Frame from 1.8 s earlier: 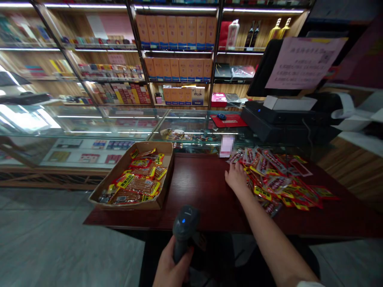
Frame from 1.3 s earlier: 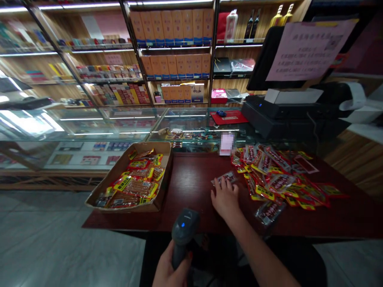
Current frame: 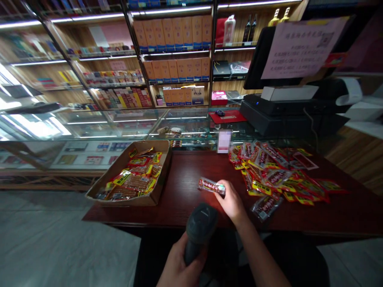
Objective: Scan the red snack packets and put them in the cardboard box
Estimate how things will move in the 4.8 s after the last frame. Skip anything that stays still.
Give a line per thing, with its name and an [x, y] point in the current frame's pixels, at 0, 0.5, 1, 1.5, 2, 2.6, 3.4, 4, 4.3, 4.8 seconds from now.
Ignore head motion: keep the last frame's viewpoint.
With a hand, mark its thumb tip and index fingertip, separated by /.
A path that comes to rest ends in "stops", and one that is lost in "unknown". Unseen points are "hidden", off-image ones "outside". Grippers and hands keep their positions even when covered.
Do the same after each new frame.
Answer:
gray handheld barcode scanner: [201, 226] [201, 231] [202, 226] [200, 225] [166, 229] [193, 229] [186, 229] [186, 230] [189, 232] [172, 230]
narrow clear and dark red snack packet: [212, 187] [213, 188] [213, 187] [213, 187] [157, 168] [134, 191] stops
yellow-edged spicy strip packet: hidden hidden hidden hidden hidden hidden [219, 192] [211, 196] [210, 196] [170, 172]
narrow clear and dark red snack packet: hidden hidden hidden hidden hidden hidden [250, 194] [253, 203] stops
yellow-edged spicy strip packet: hidden hidden hidden hidden hidden hidden [239, 178] [231, 180] stops
left hand: [210, 251]/[206, 247] [205, 259]/[204, 247] [210, 249]/[208, 242] [206, 253]/[205, 246] [176, 249]/[176, 242] [201, 252]/[198, 250] [194, 250]/[190, 246] [192, 255]/[189, 249] [194, 258]/[191, 255] [180, 250]/[178, 245]
right hand: [219, 192]/[219, 185] [218, 192]/[219, 186] [218, 192]/[218, 186] [219, 192]/[220, 185] [160, 177]/[163, 163] [260, 189]/[259, 184] [225, 210]/[218, 196] [220, 208]/[212, 193] [220, 207]/[211, 193] [173, 180]/[169, 165]

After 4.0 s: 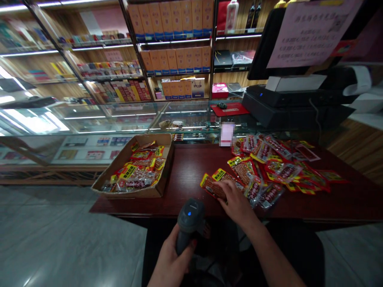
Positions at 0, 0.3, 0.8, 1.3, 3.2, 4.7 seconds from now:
gray handheld barcode scanner: [190, 219] [193, 221] [177, 220] [185, 217] [176, 213] [183, 216]
yellow-edged spicy strip packet: [212, 187] [212, 187] [172, 164] [144, 171] [144, 171] hidden
yellow-edged spicy strip packet: [227, 180] [227, 180] [227, 180] [225, 180] [196, 163] [142, 177]
narrow clear and dark red snack packet: [254, 192] [254, 192] [254, 192] [254, 192] [254, 192] [209, 191]
left hand: [198, 241]/[194, 237] [199, 245]/[197, 241] [185, 238]/[183, 233] [192, 238]/[191, 233] [185, 232]/[184, 227] [191, 236]/[190, 232]
right hand: [222, 198]/[214, 184] [222, 197]/[213, 184] [176, 172]/[171, 158] [230, 183]/[233, 173] [185, 164]/[187, 165] [220, 200]/[209, 183]

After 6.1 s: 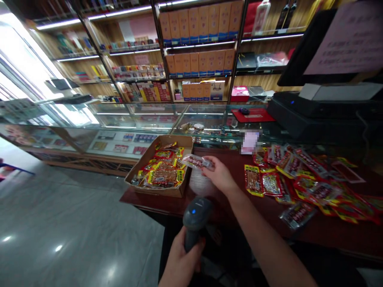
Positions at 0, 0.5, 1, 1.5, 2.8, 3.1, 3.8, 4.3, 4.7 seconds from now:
gray handheld barcode scanner: [197, 217] [204, 205] [213, 207] [213, 214] [196, 211] [206, 210] [220, 211] [226, 213] [204, 208]
narrow clear and dark red snack packet: [199, 163] [173, 152] [173, 152] [173, 152] hidden hidden hidden hidden hidden
narrow clear and dark red snack packet: [298, 214] [308, 205] [247, 203] [243, 197] [171, 168] [177, 161] stops
yellow-edged spicy strip packet: [253, 180] [253, 180] [253, 180] [253, 180] [253, 180] [254, 172] [239, 180] [237, 183] [209, 161]
left hand: [207, 239]/[203, 233] [213, 222]/[209, 226] [222, 225]/[217, 225] [221, 234]/[216, 231] [205, 228]/[202, 224] [214, 229]/[210, 224] [227, 233]/[223, 225] [230, 238]/[229, 233] [213, 227]/[209, 222]
right hand: [200, 169]/[201, 160] [268, 196]/[269, 188] [252, 214]/[250, 199] [243, 204]/[239, 196] [185, 161]/[184, 151] [245, 174]/[249, 171] [243, 191]/[245, 172] [242, 193]/[243, 172] [210, 172]/[211, 152]

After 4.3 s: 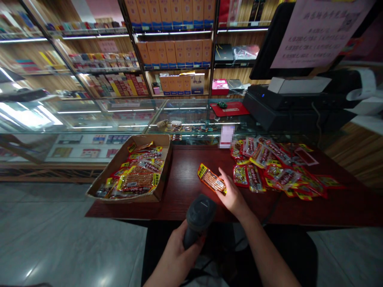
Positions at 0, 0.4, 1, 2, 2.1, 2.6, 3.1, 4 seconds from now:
gray handheld barcode scanner: [200, 215] [178, 214] [184, 212] [195, 219] [197, 220] [195, 221] [190, 215] [194, 212]
yellow-edged spicy strip packet: [212, 180] [183, 162] [147, 165] stops
small red-bordered snack packet: [241, 175] [241, 175] [238, 171] [219, 177] [217, 178] [211, 177] [202, 179] [202, 182]
left hand: [203, 241]/[203, 235] [186, 233]/[185, 226] [193, 232]/[190, 228] [197, 243]/[198, 234] [198, 245]/[201, 234] [198, 244]/[199, 234] [189, 238]/[193, 226] [193, 233]/[197, 223]
right hand: [218, 189]/[218, 169] [184, 174]/[184, 152] [232, 176]/[238, 169] [217, 179]/[219, 178] [216, 180]/[218, 178] [210, 179]/[213, 179] [201, 182]/[202, 177] [203, 185]/[202, 179]

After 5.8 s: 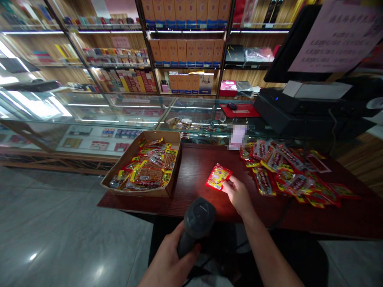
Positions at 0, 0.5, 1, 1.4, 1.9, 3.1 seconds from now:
gray handheld barcode scanner: [199, 221] [209, 215] [186, 215] [184, 210] [199, 211] [218, 219]
small red-bordered snack packet: [219, 178] [221, 179] [174, 160] [163, 157] stops
narrow clear and dark red snack packet: [263, 181] [263, 181] [263, 181] [263, 181] [233, 178] [227, 186]
left hand: [201, 247]/[201, 235] [208, 240]/[213, 230] [194, 236]/[191, 231] [192, 231]/[189, 229] [206, 232]/[203, 231] [223, 244]/[221, 232]
right hand: [220, 180]/[218, 178] [225, 182]/[219, 180] [176, 158]/[172, 159] [230, 165]/[232, 157] [236, 189]/[234, 178] [235, 194]/[237, 177]

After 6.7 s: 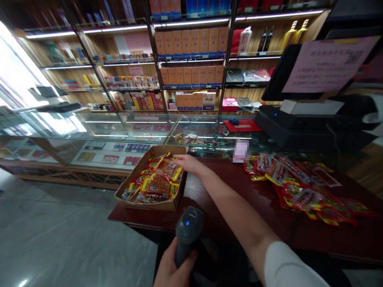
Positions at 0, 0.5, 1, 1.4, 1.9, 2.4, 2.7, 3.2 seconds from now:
gray handheld barcode scanner: [190, 227] [200, 225] [211, 223] [213, 227] [228, 229] [200, 223] [185, 223] [202, 222]
narrow clear and dark red snack packet: hidden hidden [235, 191] [233, 195] [235, 195] [212, 176] [166, 167] [167, 167]
right hand: [174, 165]/[169, 160] [260, 164]/[265, 157] [239, 198]/[236, 191] [235, 205]/[240, 196] [236, 205]/[238, 197] [212, 186]/[215, 178] [179, 163]/[182, 156] [229, 178]/[228, 172]

